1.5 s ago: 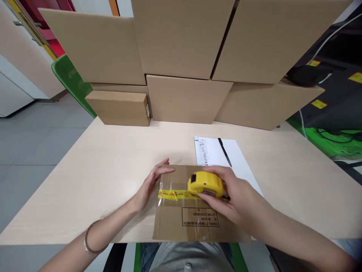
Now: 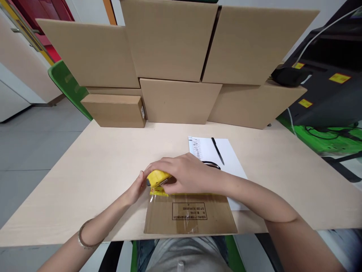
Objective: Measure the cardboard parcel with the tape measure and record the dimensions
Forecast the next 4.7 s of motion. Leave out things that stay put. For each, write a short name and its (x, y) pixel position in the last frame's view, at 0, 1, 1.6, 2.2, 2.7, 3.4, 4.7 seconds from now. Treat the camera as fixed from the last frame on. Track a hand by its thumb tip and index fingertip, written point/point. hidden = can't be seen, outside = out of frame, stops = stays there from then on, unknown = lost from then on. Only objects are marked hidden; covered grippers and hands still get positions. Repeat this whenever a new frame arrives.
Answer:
cardboard parcel with yellow tape: (189, 202) (189, 202) (189, 202) (188, 196) (190, 190) (187, 190) (190, 187)
yellow tape measure: (158, 178) (212, 180) (210, 156) (243, 190) (296, 194) (159, 170) (160, 167)
left hand: (141, 170)/(162, 170) (206, 266)/(221, 236) outside/(217, 232) (148, 175)/(156, 167) (141, 190)/(143, 150) (157, 208)/(140, 166) (158, 208)/(139, 159)
right hand: (165, 183)/(152, 176) (218, 183)/(204, 180) (215, 162)/(203, 158) (243, 197)/(234, 185) (289, 199)/(273, 179) (163, 178)/(151, 166) (168, 171)/(156, 158)

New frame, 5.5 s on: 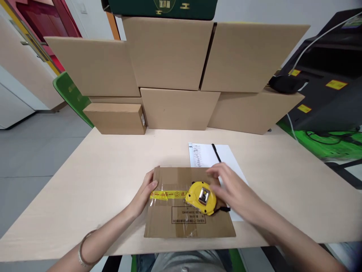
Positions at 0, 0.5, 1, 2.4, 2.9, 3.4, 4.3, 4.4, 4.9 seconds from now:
cardboard parcel with yellow tape: (188, 202) (190, 213) stops
yellow tape measure: (201, 197) (204, 207) (204, 207) (204, 207) (204, 207) (191, 195) (228, 188) (247, 191) (215, 194)
black pen: (216, 153) (214, 146) (224, 158) (221, 154) (213, 160) stops
left hand: (154, 179)/(160, 168) (157, 188)/(160, 168) (157, 193)/(160, 173) (158, 193)/(161, 174) (156, 194)/(167, 190) (141, 185)/(166, 183) (156, 191)/(167, 183) stops
right hand: (209, 175)/(210, 174) (214, 156)/(215, 159) (200, 165)/(209, 166) (201, 163)/(202, 163) (220, 161)/(220, 169) (192, 206)/(191, 180) (225, 198)/(221, 181) (241, 199)/(238, 182) (213, 203)/(206, 186)

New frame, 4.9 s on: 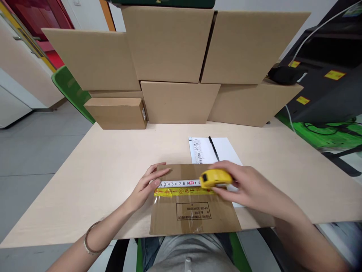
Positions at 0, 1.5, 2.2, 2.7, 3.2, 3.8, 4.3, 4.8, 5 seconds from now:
cardboard parcel with yellow tape: (193, 199) (193, 199) (193, 199) (196, 188) (199, 179) stops
yellow tape measure: (215, 179) (205, 150) (242, 222) (257, 202) (200, 153) (248, 158) (255, 158) (253, 159) (201, 160)
left hand: (160, 179)/(169, 170) (214, 269)/(223, 229) (174, 217)/(177, 190) unknown
right hand: (214, 187)/(207, 173) (209, 153)/(198, 150) (246, 228)/(230, 211) (257, 209)/(242, 194) (199, 163)/(186, 144) (247, 167)/(234, 155) (258, 167)/(247, 156) (249, 169)/(235, 157) (201, 170)/(187, 159)

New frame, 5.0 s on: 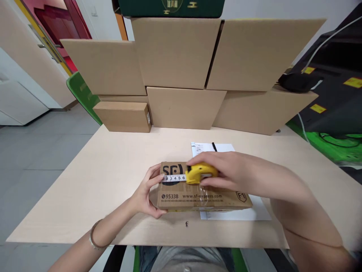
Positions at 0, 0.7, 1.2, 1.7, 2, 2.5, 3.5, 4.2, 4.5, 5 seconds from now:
cardboard parcel with yellow tape: (203, 187) (196, 199) (190, 195) (196, 208) stops
yellow tape measure: (201, 174) (218, 182) (205, 195) (205, 195) (205, 195) (205, 195) (205, 195) (205, 195) (205, 195) (202, 206)
black pen: (214, 147) (214, 147) (214, 147) (215, 137) (223, 148) (224, 150) (224, 156) (207, 144) (211, 155) (211, 155)
left hand: (166, 214)/(162, 176) (163, 175)/(167, 168) (159, 173)/(164, 163) (163, 180)/(166, 166) (164, 184)/(167, 170) (163, 185)/(167, 171) (163, 184)/(168, 171) (164, 185)/(168, 171) (163, 186)/(164, 166) (150, 178)/(174, 179)
right hand: (202, 181)/(189, 169) (218, 180)/(215, 167) (219, 159)/(220, 168) (214, 153)/(216, 161) (204, 160)/(210, 160) (205, 163)/(213, 164) (204, 165)/(205, 166) (209, 161)/(219, 168) (220, 158)/(227, 168) (205, 220)/(204, 196)

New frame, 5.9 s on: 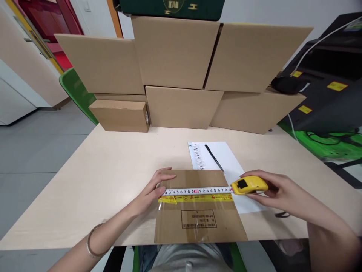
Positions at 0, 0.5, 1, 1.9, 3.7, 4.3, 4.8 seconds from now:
cardboard parcel with yellow tape: (198, 206) (198, 206) (198, 206) (198, 206) (202, 179) (197, 186) (201, 180)
yellow tape measure: (249, 185) (220, 188) (192, 187) (219, 171) hidden (169, 167) (258, 167)
left hand: (164, 186)/(175, 177) (164, 187)/(174, 178) (153, 180)/(174, 176) outside/(231, 246) (160, 200)/(158, 153) (169, 208)/(152, 161) (171, 206)/(169, 172)
right hand: (245, 192)/(238, 181) (222, 198)/(211, 185) (199, 193)/(182, 184) (222, 171)/(209, 170) unknown

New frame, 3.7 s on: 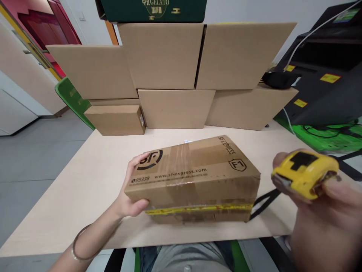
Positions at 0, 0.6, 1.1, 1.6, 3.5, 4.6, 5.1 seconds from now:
cardboard parcel with yellow tape: (193, 179) (192, 186) (194, 180) (194, 180) (188, 205) stops
yellow tape measure: hidden (156, 169) (248, 164) hidden (197, 198) stops
black pen: (203, 149) (203, 149) (203, 149) (203, 149) (207, 150) (211, 148) (221, 159)
left hand: (148, 201)/(148, 156) (164, 209)/(146, 164) (165, 207)/(161, 173) (165, 207)/(159, 172) (162, 182)/(165, 179) stops

